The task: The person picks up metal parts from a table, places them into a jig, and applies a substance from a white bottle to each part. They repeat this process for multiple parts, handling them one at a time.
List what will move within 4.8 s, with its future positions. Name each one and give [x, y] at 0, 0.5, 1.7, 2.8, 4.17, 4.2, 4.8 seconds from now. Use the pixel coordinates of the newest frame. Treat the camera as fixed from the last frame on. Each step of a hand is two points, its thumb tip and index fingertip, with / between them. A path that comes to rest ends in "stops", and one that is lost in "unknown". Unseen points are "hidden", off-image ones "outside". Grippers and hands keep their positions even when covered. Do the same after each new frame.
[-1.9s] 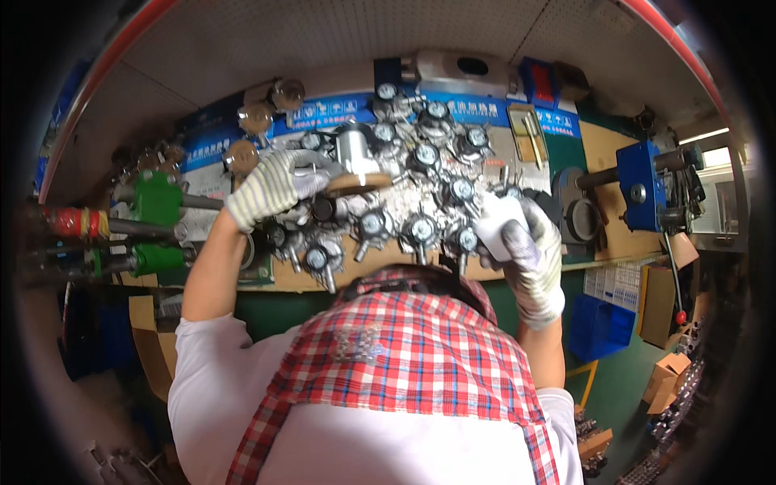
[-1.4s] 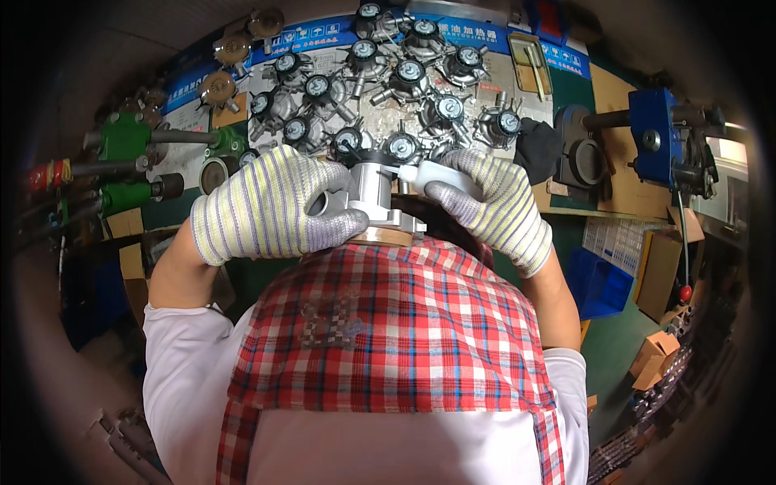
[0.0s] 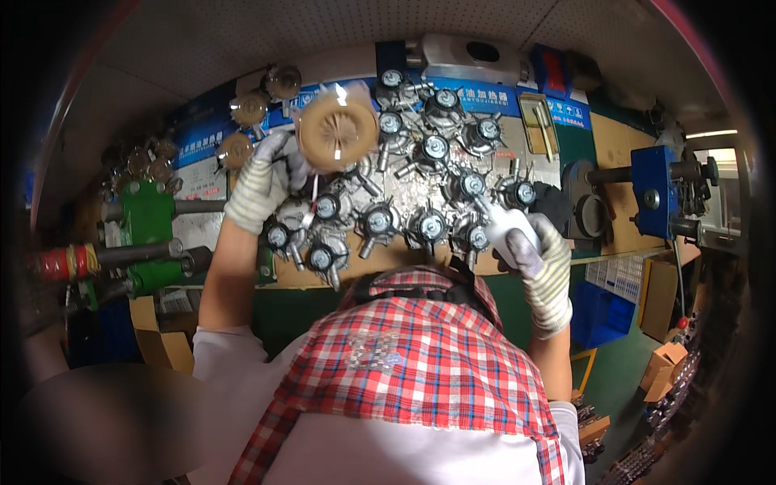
white squeeze bottle: [510, 233] [534, 249] [522, 234] [516, 279] [537, 249] [538, 252] [502, 227]
metal blower with tan impeller: [335, 131] [326, 66] [318, 70] stops
metal blower with tan impeller: [312, 138] [312, 138] [310, 122] [510, 341] [307, 107] [311, 108] [314, 115]
left hand: [287, 133]/[300, 150] [328, 95]/[326, 93] [295, 137]/[298, 120] [472, 357]/[439, 329] [302, 121]/[300, 118] [303, 122]/[301, 120] [264, 191]/[265, 189]
right hand: [511, 231]/[509, 230] [542, 236]/[537, 245] [526, 227]/[520, 228] [512, 293]/[515, 262] [543, 240]/[536, 240] [545, 241]/[537, 243] [506, 212]/[502, 216]

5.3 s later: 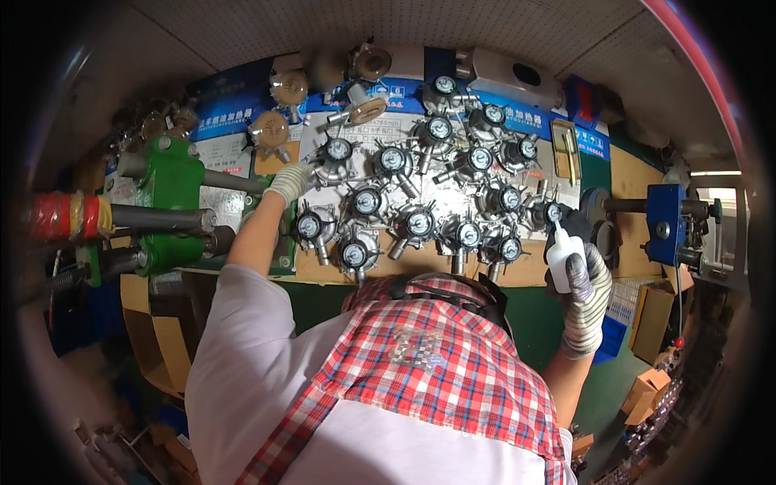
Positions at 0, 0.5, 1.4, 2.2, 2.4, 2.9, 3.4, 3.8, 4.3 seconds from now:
white squeeze bottle: [565, 259] [563, 263] [546, 301] [535, 274] [551, 273] [561, 273] [551, 242] [565, 258] [532, 291]
metal blower with tan impeller: [335, 158] [443, 253] [555, 362] [480, 314] [380, 183] [312, 150] stops
metal blower with tan impeller: [312, 226] [312, 226] [312, 226] [312, 226] [312, 226] [312, 226] [312, 227] [290, 227] [494, 354]
left hand: [314, 181]/[309, 172] [388, 252]/[382, 225] [487, 374]/[488, 326] [419, 282]/[404, 276] [332, 195]/[343, 194] [301, 170]/[292, 157] [330, 254]/[315, 247] [306, 236]/[302, 233] [444, 347]/[423, 315]
right hand: [572, 253]/[562, 253] [566, 267]/[556, 253] [543, 314]/[551, 285] [536, 280]/[539, 268] [552, 272]/[548, 267] [570, 262]/[562, 263] [559, 237]/[549, 233] [574, 254]/[562, 248] [535, 303]/[529, 277]

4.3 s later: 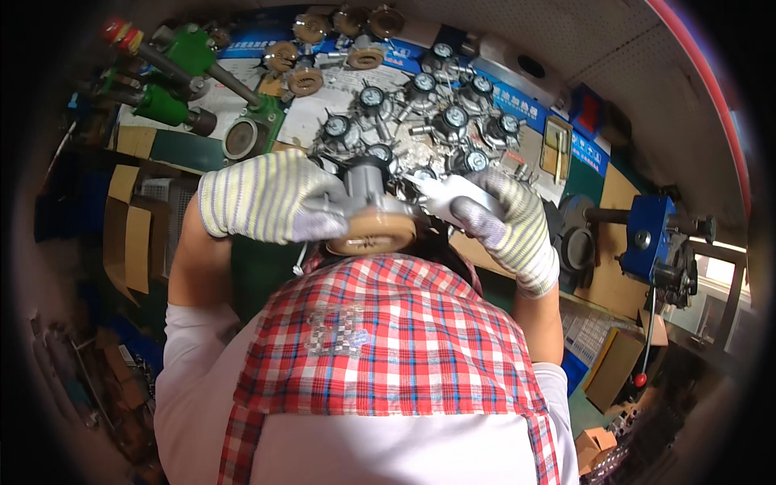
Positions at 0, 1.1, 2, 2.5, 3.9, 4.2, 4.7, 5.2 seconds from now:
white squeeze bottle: [458, 199] [437, 194] [496, 197] [483, 186] [466, 216] [461, 211] [452, 200] [487, 188]
metal blower with tan impeller: [367, 206] [384, 210] [281, 112] [293, 123] stops
metal blower with tan impeller: [313, 173] [313, 173] [313, 173] [313, 173] [420, 243] [422, 238] [403, 219] [347, 126]
left hand: [337, 232]/[331, 200] [346, 247]/[357, 206] [281, 138]/[281, 128] [289, 177]/[279, 169] [374, 291]/[367, 251] [377, 286]/[371, 254] [353, 262]/[352, 226] [304, 112]/[312, 129]
right hand: [456, 207]/[460, 188] [431, 208]/[449, 181] [497, 182]/[496, 197] [483, 170]/[487, 179] [463, 227]/[474, 203] [459, 224]/[472, 200] [447, 208]/[464, 194] [486, 185]/[491, 191]

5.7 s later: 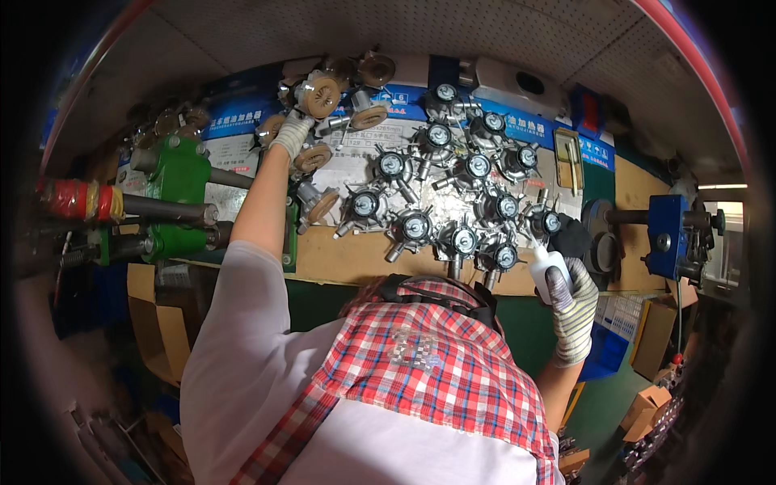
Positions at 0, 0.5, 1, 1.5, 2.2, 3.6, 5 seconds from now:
white squeeze bottle: [549, 274] [552, 272] [542, 276] [532, 284] [505, 300] [475, 278] [515, 259]
metal blower with tan impeller: [365, 206] [365, 206] [365, 206] [358, 244] [515, 410] [448, 368] [313, 264]
left hand: [318, 114]/[309, 107] [344, 221]/[332, 207] [348, 228]/[344, 213] [359, 262]/[343, 252] [419, 346]/[395, 315] [386, 332]/[373, 321] [314, 281]/[295, 273]
right hand: [551, 269]/[550, 270] [552, 267]/[551, 265] [544, 276]/[541, 270] [535, 290]/[531, 276] [506, 314]/[505, 286] [475, 290]/[483, 266] [516, 257]/[516, 253]

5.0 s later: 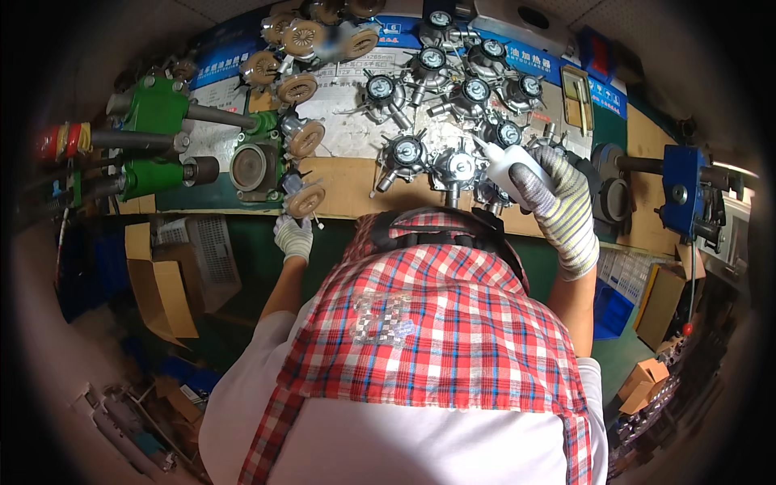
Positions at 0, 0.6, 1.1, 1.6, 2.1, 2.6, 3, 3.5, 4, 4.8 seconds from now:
white squeeze bottle: [515, 173] [523, 160] [541, 167] [573, 227] [564, 204] [518, 206] [503, 212] [495, 209] [543, 210] [553, 216]
metal blower with tan impeller: [303, 198] [314, 182] [310, 187] stops
metal blower with tan impeller: [382, 92] [382, 92] [382, 92] [371, 94] [383, 79] [464, 247] [484, 255] [454, 242] [386, 99] [347, 93]
left hand: [307, 217]/[288, 211] [315, 204]/[297, 190] [380, 135]/[384, 125] [374, 115]/[352, 111] [385, 109]/[372, 96] [421, 262]/[409, 206] [439, 284]/[428, 229] [415, 273]/[408, 219] [368, 118]/[370, 116] [387, 191]/[377, 171]
right hand: [516, 169]/[517, 169] [521, 159]/[525, 152] [543, 164]/[542, 163] [575, 217]/[574, 217] [564, 200]/[561, 195] [514, 217]/[522, 189] [500, 227]/[514, 197] [493, 221]/[505, 197] [543, 211]/[543, 208] [552, 212]/[553, 209]

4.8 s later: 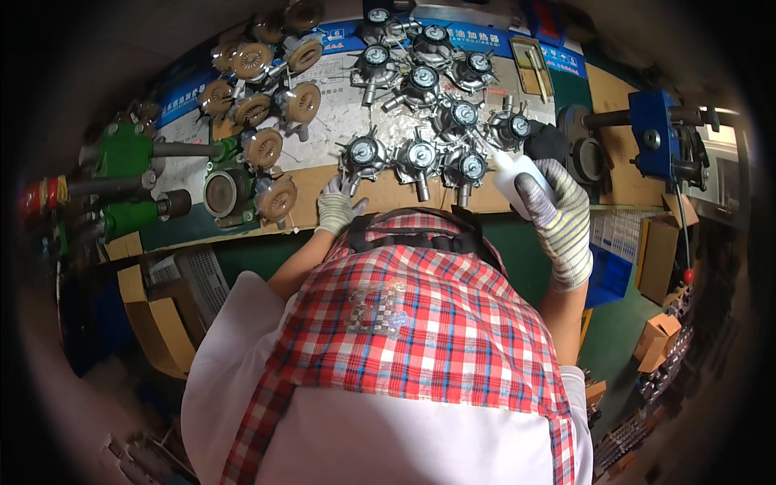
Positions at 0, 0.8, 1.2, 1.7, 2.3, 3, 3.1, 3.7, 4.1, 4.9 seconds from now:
white squeeze bottle: [521, 183] [462, 172] [433, 188] [437, 185] [468, 165] [504, 169] [514, 171] [559, 175] [540, 165] [483, 179]
metal blower with tan impeller: [361, 156] [390, 224] [437, 274] [443, 269] [329, 149] [309, 168] stops
metal blower with tan impeller: [418, 156] [418, 156] [418, 156] [418, 156] [418, 156] [418, 156] [418, 156] [421, 155] [592, 206] [534, 245]
left hand: [359, 195]/[347, 176] [357, 231]/[347, 201] [388, 278]/[360, 238] [376, 277]/[352, 234] [317, 172]/[320, 169] [325, 193]/[293, 186] [319, 197]/[290, 192] [398, 175]/[382, 162] [431, 194]/[413, 168] [422, 269]/[409, 220]
right hand: [518, 178]/[520, 176] [464, 184]/[465, 156] [433, 203]/[442, 171] [436, 198]/[445, 171] [466, 168]/[479, 161] [500, 174]/[509, 160] [512, 176]/[518, 158] [557, 184]/[559, 166] [543, 174]/[539, 147] [482, 192]/[490, 164]

